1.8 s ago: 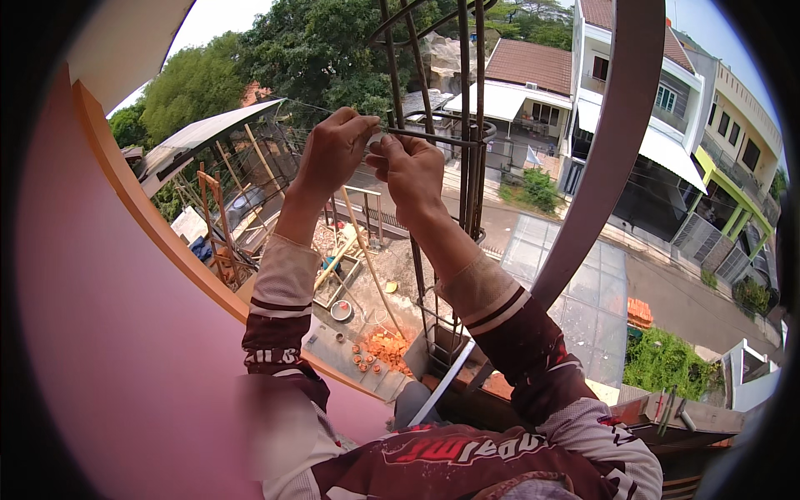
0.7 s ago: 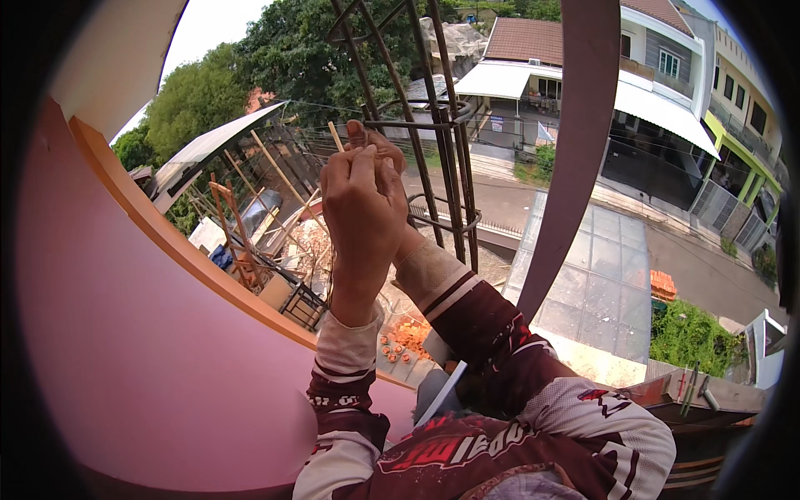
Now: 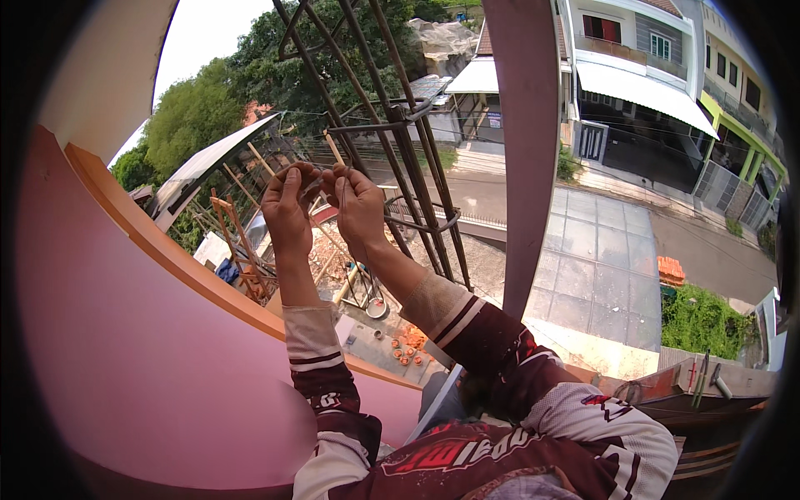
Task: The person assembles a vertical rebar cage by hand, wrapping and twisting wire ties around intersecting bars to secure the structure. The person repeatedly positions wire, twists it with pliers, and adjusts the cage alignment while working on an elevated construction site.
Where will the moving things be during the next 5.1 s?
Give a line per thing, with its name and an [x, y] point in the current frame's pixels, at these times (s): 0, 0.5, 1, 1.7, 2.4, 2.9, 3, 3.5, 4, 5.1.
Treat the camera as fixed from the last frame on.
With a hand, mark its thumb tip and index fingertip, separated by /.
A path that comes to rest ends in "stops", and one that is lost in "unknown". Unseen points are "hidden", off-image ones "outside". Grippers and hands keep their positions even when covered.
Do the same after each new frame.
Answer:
steel tying pliers with green and yellow handles: [701, 380] [701, 380] [701, 380] [702, 376] [642, 378] [530, 343] [503, 321] [361, 218] [336, 199] [296, 183]
thin steel tie wire: [318, 172] hidden hidden [337, 175] [321, 160] [319, 150] [318, 149] [305, 139] [314, 145] hidden
left hand: [286, 173]/[296, 169] [311, 148]/[327, 141] [318, 139]/[329, 151] [329, 137]/[348, 153] [318, 143]/[329, 146] [330, 125]/[335, 131] [334, 132]/[335, 135] [319, 145]/[313, 135] [314, 145]/[302, 143] [319, 182]/[303, 190]
right hand: [336, 175]/[328, 168] [526, 379]/[536, 368] [687, 388]/[697, 382] [701, 383]/[713, 375] [615, 382]/[621, 367] [509, 368]/[505, 340] [486, 357]/[481, 327] [359, 257]/[364, 260] [326, 246]/[327, 215] [269, 204]/[265, 205]

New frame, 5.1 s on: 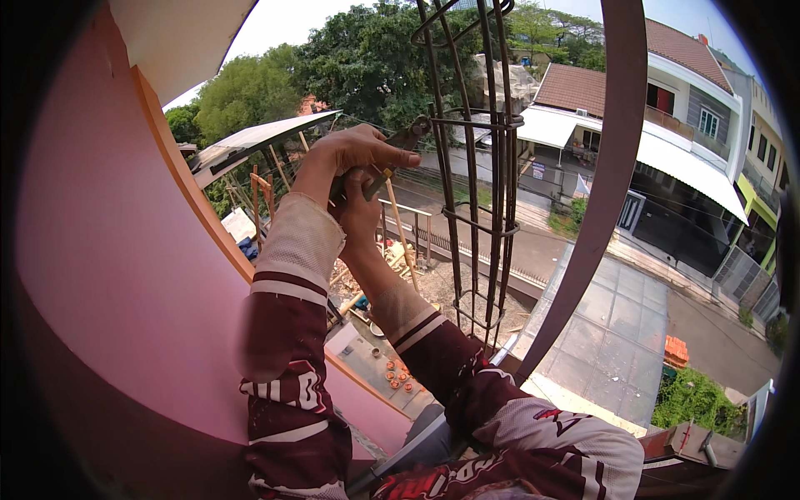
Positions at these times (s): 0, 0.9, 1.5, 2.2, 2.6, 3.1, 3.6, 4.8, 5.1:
steel tying pliers with green and yellow handles: [382, 160] [382, 141] [384, 152] [397, 169] [423, 181] [415, 166] [397, 160] [411, 182] [416, 168]
left hand: [411, 162]/[390, 167] [397, 142]/[375, 129] [405, 164]/[380, 162] [419, 176]/[392, 166] [450, 167]/[446, 173] [439, 163]/[429, 175] [410, 156]/[400, 165] [446, 163]/[434, 180] [429, 159]/[413, 168]
right hand: [358, 167]/[350, 169] [292, 173]/[300, 172] [324, 161]/[322, 157] [355, 191]/[353, 190] [405, 222]/[393, 217] [374, 213]/[410, 192] [334, 219]/[355, 208] [402, 220]/[377, 221] [366, 222]/[376, 209]

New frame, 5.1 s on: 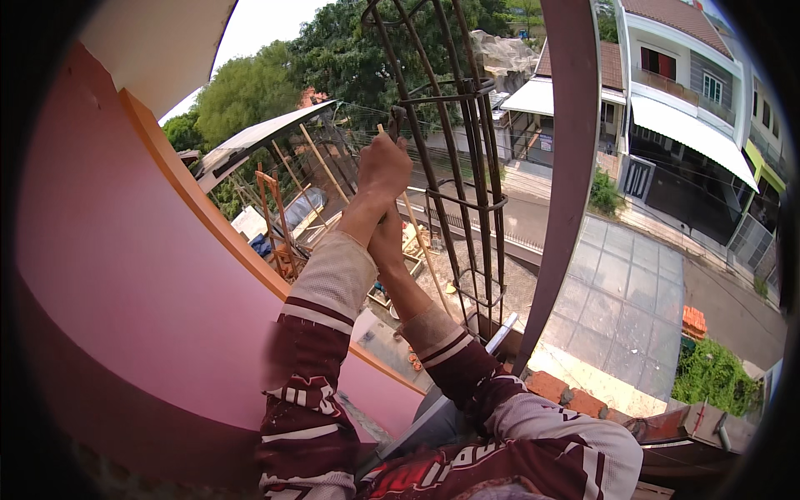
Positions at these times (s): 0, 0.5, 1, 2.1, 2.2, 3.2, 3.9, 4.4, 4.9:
steel tying pliers with green and yellow handles: [390, 152] [392, 180] [411, 178] [434, 193] [433, 193] [414, 176] [404, 185] [411, 192] [409, 193]
left hand: [403, 142]/[389, 153] [410, 143]/[407, 161] [418, 146]/[405, 162] [440, 146]/[410, 160] [443, 139]/[418, 157] [436, 146]/[394, 152] [398, 136]/[406, 146] [435, 134]/[431, 156] [414, 124]/[426, 161]
right hand: [344, 212]/[355, 197] [384, 210]/[362, 209] [396, 204]/[368, 208] [441, 205]/[403, 217] [448, 205]/[415, 216] [422, 203]/[396, 211] [413, 202]/[399, 199] [424, 210]/[399, 216] [423, 209]/[389, 232]

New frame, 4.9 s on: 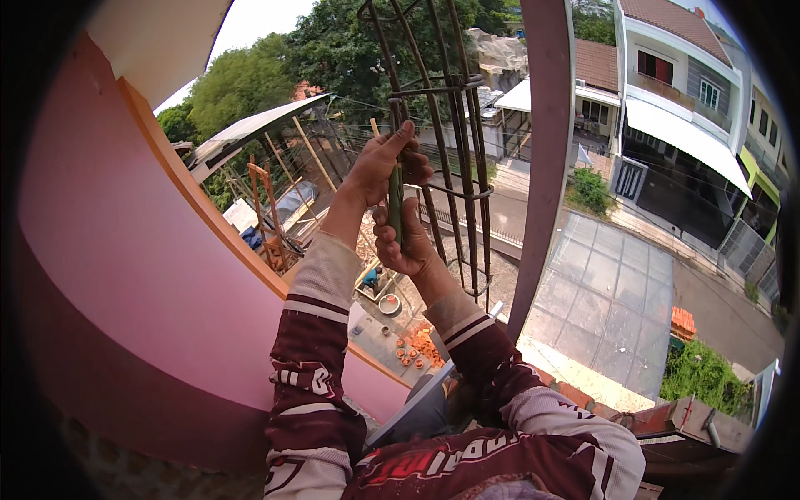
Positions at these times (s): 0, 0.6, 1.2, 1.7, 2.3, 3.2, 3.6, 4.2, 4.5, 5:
steel tying pliers with green and yellow handles: [396, 172] [418, 234] [530, 381] [651, 392] [700, 418] [693, 422] stops
thin steel tie wire: hidden [384, 189] [475, 342] [516, 376] [483, 386] [538, 365] [530, 353] [586, 149] [483, 71] [473, 77]
left hand: [405, 116]/[416, 151] [405, 201]/[403, 202] [481, 353]/[479, 352] [519, 379]/[516, 381] [487, 387]/[484, 391] [543, 365]/[542, 367] [528, 328]/[530, 331] [386, 100]/[395, 101] [404, 85]/[427, 92] [411, 81]/[433, 97]
right hand: [413, 197]/[379, 217] [416, 261]/[418, 240] [512, 396]/[524, 389] [616, 406]/[629, 396] [686, 433]/[698, 431] [523, 403]/[529, 383] [525, 377]/[520, 374] [585, 146]/[588, 146] [488, 72]/[486, 74] [488, 75]/[472, 78]

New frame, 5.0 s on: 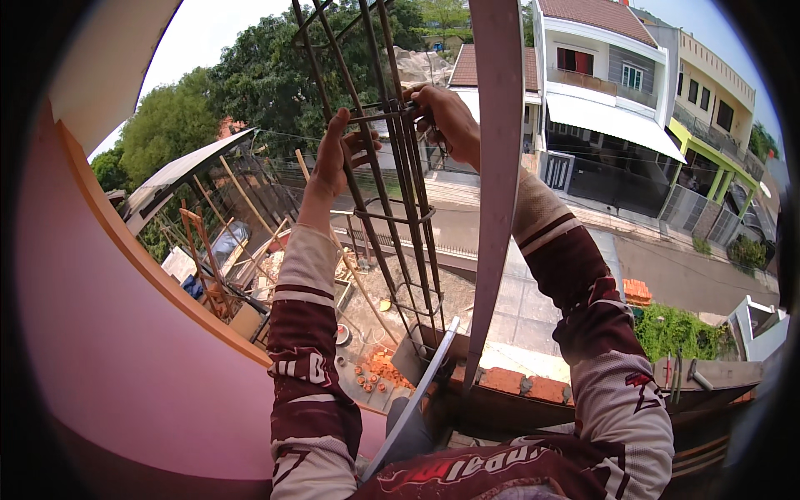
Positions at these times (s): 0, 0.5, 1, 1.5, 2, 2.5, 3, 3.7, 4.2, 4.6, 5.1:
thin steel tie wire: [405, 97] [403, 103] [393, 116] [405, 105] [398, 105] [401, 110] [399, 120] [404, 113] [413, 110] [424, 118] [425, 116]
left hand: [341, 108]/[363, 122] [343, 110]/[362, 121] [343, 141]/[338, 142] [378, 133]/[366, 109] [368, 129]/[364, 126] [358, 144]/[382, 130] [362, 138]/[391, 128] [377, 137]/[383, 123] [405, 116]/[402, 98] [415, 115]/[412, 99] [415, 119]/[409, 102]
right hand: [421, 93]/[404, 98] [421, 94]/[403, 101] [461, 109]/[456, 95] [445, 99]/[435, 98] [424, 93]/[419, 89] [410, 105]/[405, 83] [410, 133]/[407, 81] [425, 128]/[422, 101] [425, 120]/[426, 111] [436, 138]/[435, 130] [440, 141]/[435, 122]

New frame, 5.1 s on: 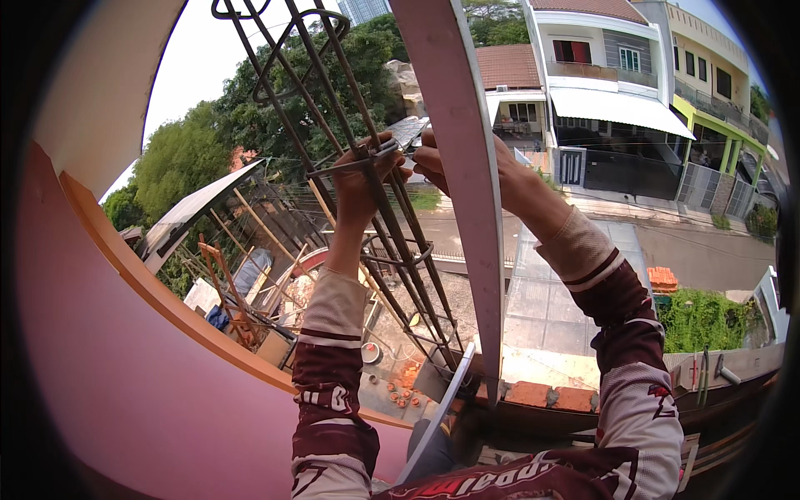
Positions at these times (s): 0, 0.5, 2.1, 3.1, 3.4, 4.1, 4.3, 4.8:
steel tying pliers with green and yellow handles: [702, 377] [702, 377] [702, 377] [512, 159] [457, 152] [458, 154] [460, 152] [456, 144]
thin steel tie wire: [405, 150] [389, 156] hidden [404, 149] stops
left hand: [395, 153]/[388, 135] [381, 155]/[375, 136] [286, 129]/[297, 124] [394, 150]/[392, 130] [393, 148]/[393, 130] [392, 146]/[395, 130] [393, 147]/[395, 129] [383, 155]/[389, 139]
right hand: [423, 175]/[415, 156] [411, 169]/[410, 159] [702, 390]/[713, 389] [558, 175]/[536, 127] [529, 147]/[499, 117] [521, 148]/[499, 119] [518, 147]/[496, 118] [505, 135]/[506, 127]

